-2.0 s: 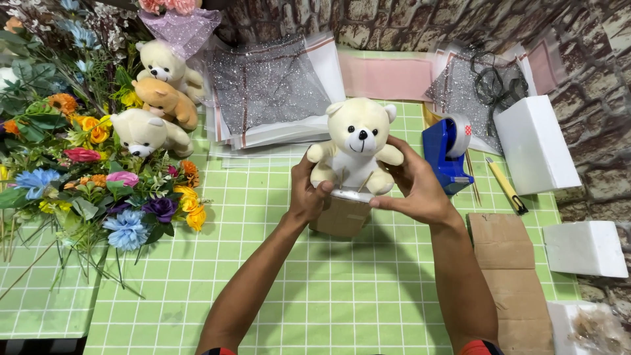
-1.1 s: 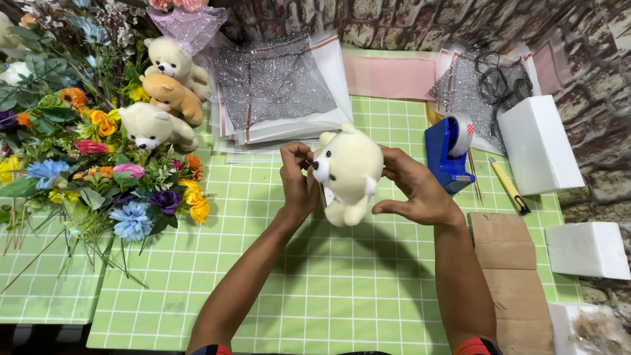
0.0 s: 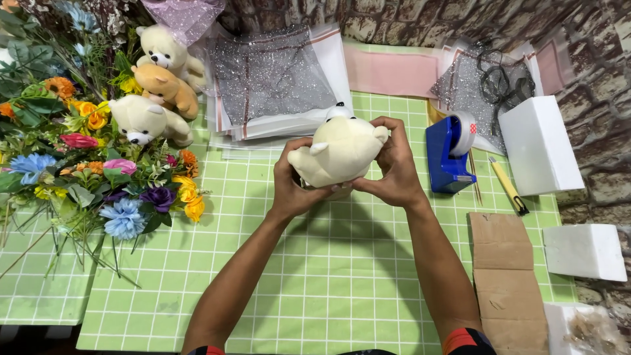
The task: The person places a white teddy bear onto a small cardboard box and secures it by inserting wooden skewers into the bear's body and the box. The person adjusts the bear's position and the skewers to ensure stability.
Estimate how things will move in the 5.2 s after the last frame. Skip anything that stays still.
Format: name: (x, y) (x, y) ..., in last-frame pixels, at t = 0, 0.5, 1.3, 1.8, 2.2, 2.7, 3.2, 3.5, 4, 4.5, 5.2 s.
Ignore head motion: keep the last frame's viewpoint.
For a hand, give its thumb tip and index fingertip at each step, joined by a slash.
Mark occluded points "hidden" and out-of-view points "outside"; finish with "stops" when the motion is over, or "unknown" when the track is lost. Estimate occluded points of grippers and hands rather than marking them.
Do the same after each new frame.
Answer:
white teddy bear: (338, 151) (334, 149) (336, 149) (334, 143) (336, 144) (331, 128) (326, 128) (324, 126) (323, 126) (322, 126) (330, 127)
small cardboard box with foam core: (337, 192) (334, 191) (333, 191) (332, 189) (331, 190) (330, 182) (334, 179) (336, 180) (335, 180) (333, 180) (330, 182)
wooden skewer: (473, 176) (473, 176) (473, 176) (473, 176) (473, 176) (473, 176) (473, 176) (477, 166) (488, 158) (497, 153) (422, 117)
left hand: (337, 186)/(311, 139) (331, 174)/(314, 147) (337, 176)/(321, 148) (339, 164)/(322, 159) (331, 166)/(324, 153) (321, 158)/(321, 144) (326, 156)/(314, 133) (328, 153)/(323, 131) (326, 154)/(321, 133) (323, 153)/(323, 136) (328, 156)/(317, 159)
right hand: (347, 181)/(374, 125) (344, 169)/(362, 139) (340, 166)/(355, 131) (338, 167)/(362, 130) (339, 164)/(363, 127) (357, 154)/(389, 100) (491, 167)/(491, 165) (483, 174)/(480, 170) (488, 175)/(486, 176) (497, 176)/(494, 175) (396, 145)/(497, 63)

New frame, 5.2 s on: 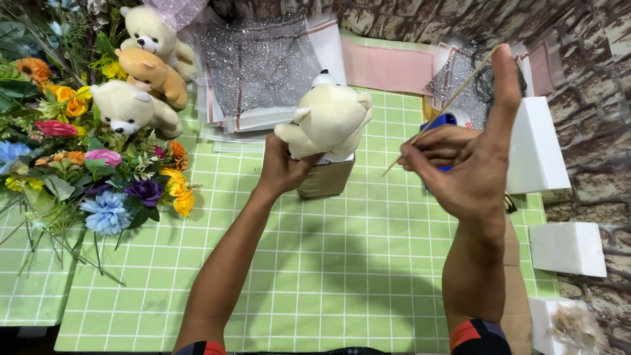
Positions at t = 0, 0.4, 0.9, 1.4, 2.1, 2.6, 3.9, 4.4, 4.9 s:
wooden skewer: (440, 112) (352, 109) (331, 131) (319, 135) (319, 126) (321, 127) (317, 130) (320, 126) (315, 136)
left hand: (325, 151)/(313, 154) (323, 151)/(316, 141) (324, 151)/(314, 147) (322, 150)/(314, 145) (322, 150)/(315, 148) (318, 150)/(317, 134) stops
right hand: (398, 141)/(507, 59) (345, 136)/(425, 56) (334, 150)/(385, 108) (329, 150)/(362, 106) (331, 133)/(358, 100) (329, 131)/(353, 96) (340, 133)/(357, 116) (356, 124)/(388, 100) (357, 138)/(387, 117)

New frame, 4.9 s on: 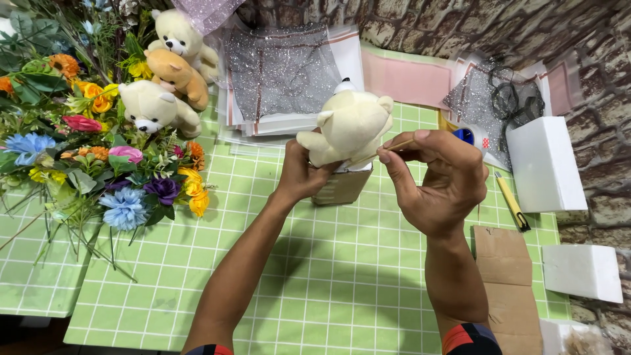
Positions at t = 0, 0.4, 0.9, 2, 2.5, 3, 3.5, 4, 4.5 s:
wooden skewer: (383, 151) (378, 153) (374, 153) (354, 150) (351, 153) (356, 158) (357, 163) (360, 159) (356, 162)
left hand: (337, 159)/(338, 147) (339, 158)/(340, 146) (337, 158)/(337, 146) (343, 157)/(340, 147) (344, 157)/(340, 143) (349, 185)/(339, 135) (348, 180)/(342, 132) stops
right hand: (387, 149)/(420, 131) (384, 149)/(413, 136) (380, 150)/(403, 135) (349, 154)/(363, 135) (353, 158)/(375, 134) (365, 159)/(405, 125) (364, 166)/(397, 130) (376, 165)/(375, 149) (378, 157)/(361, 153)

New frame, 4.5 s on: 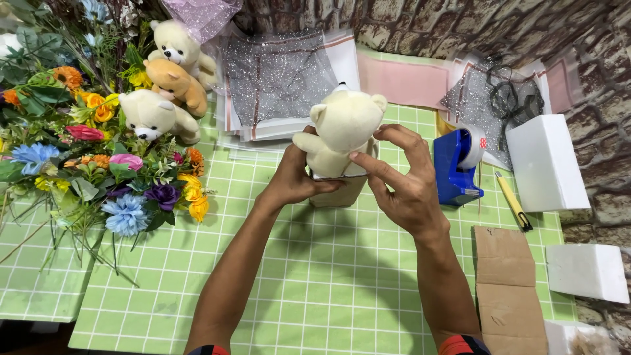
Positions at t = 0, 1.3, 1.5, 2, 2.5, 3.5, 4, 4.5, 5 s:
white teddy bear: (343, 132) (375, 102) (363, 96) (351, 118) (368, 127) (356, 138) (364, 140) (359, 128) (356, 122)
small cardboard box with foam core: (337, 191) (332, 172) (345, 179) (340, 186) (345, 191) (343, 197) (347, 198) (340, 194) (341, 190)
left hand: (341, 181)/(331, 137) (335, 168)/(316, 111) (342, 170)/(314, 112) (335, 176)/(321, 138) (354, 181)/(330, 126) (357, 182)/(350, 142) (360, 185)/(353, 147) (353, 179)/(336, 127) (328, 149)/(338, 138)
right hand: (370, 160)/(352, 156) (384, 151)/(390, 148) (394, 142)/(405, 115) (375, 156)/(384, 136) (379, 144)/(379, 135) (377, 157)/(366, 134) (383, 156)/(374, 127) (366, 173)/(373, 127) (357, 171)/(372, 127)

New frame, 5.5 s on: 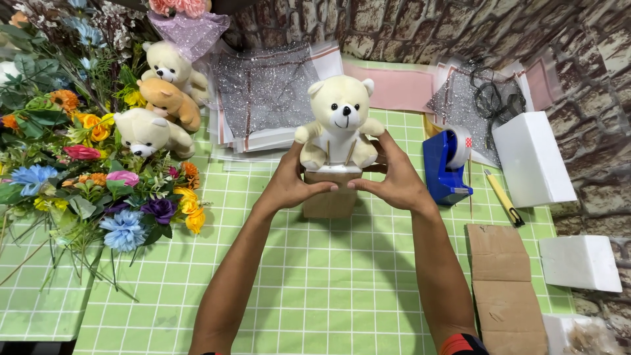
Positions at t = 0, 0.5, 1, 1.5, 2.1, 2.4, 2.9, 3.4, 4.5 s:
white teddy bear: (338, 123) (341, 121) (343, 116) (341, 115) (342, 116) (344, 114) (343, 112) (343, 133) (347, 142)
small cardboard box with foam core: (330, 194) (332, 193) (332, 190) (333, 190) (333, 190) (334, 189) (334, 186) (334, 178) (337, 181)
left hand: (336, 188)/(319, 130) (336, 174)/(318, 129) (330, 172)/(304, 147) (335, 177)/(331, 161) (337, 174)/(331, 163) (330, 168)/(305, 139) (321, 177)/(308, 152) (315, 177)/(314, 138) (318, 185)/(321, 138)
right hand: (346, 185)/(362, 127) (347, 181)/(363, 126) (350, 177)/(366, 125) (348, 176)/(363, 127) (348, 176)/(363, 125) (350, 172)/(367, 123) (350, 174)/(368, 123) (350, 183)/(364, 124) (355, 188)/(367, 127)

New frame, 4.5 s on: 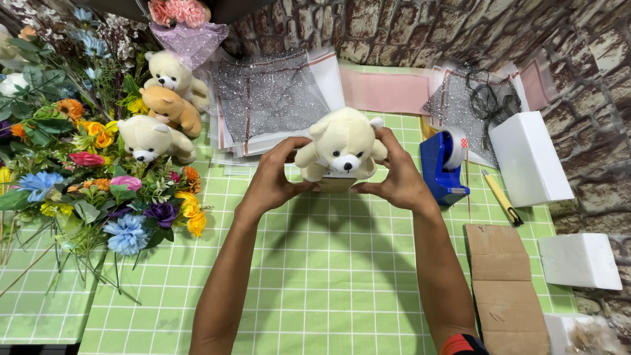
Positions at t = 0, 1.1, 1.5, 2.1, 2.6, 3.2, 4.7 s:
white teddy bear: (342, 145) (342, 145) (347, 146) (344, 127) (344, 122) (344, 123) (345, 127)
left hand: (315, 188)/(316, 142) (313, 187)/(321, 148) (321, 191)/(328, 151) (323, 184)/(312, 138) (326, 181)/(314, 128) (325, 164)/(318, 131) (319, 161)/(325, 148)
right hand: (351, 190)/(361, 130) (353, 191)/(352, 149) (359, 192)/(356, 152) (356, 181)/(362, 132) (357, 175)/(362, 148) (357, 168)/(351, 153) (353, 161)/(349, 144)

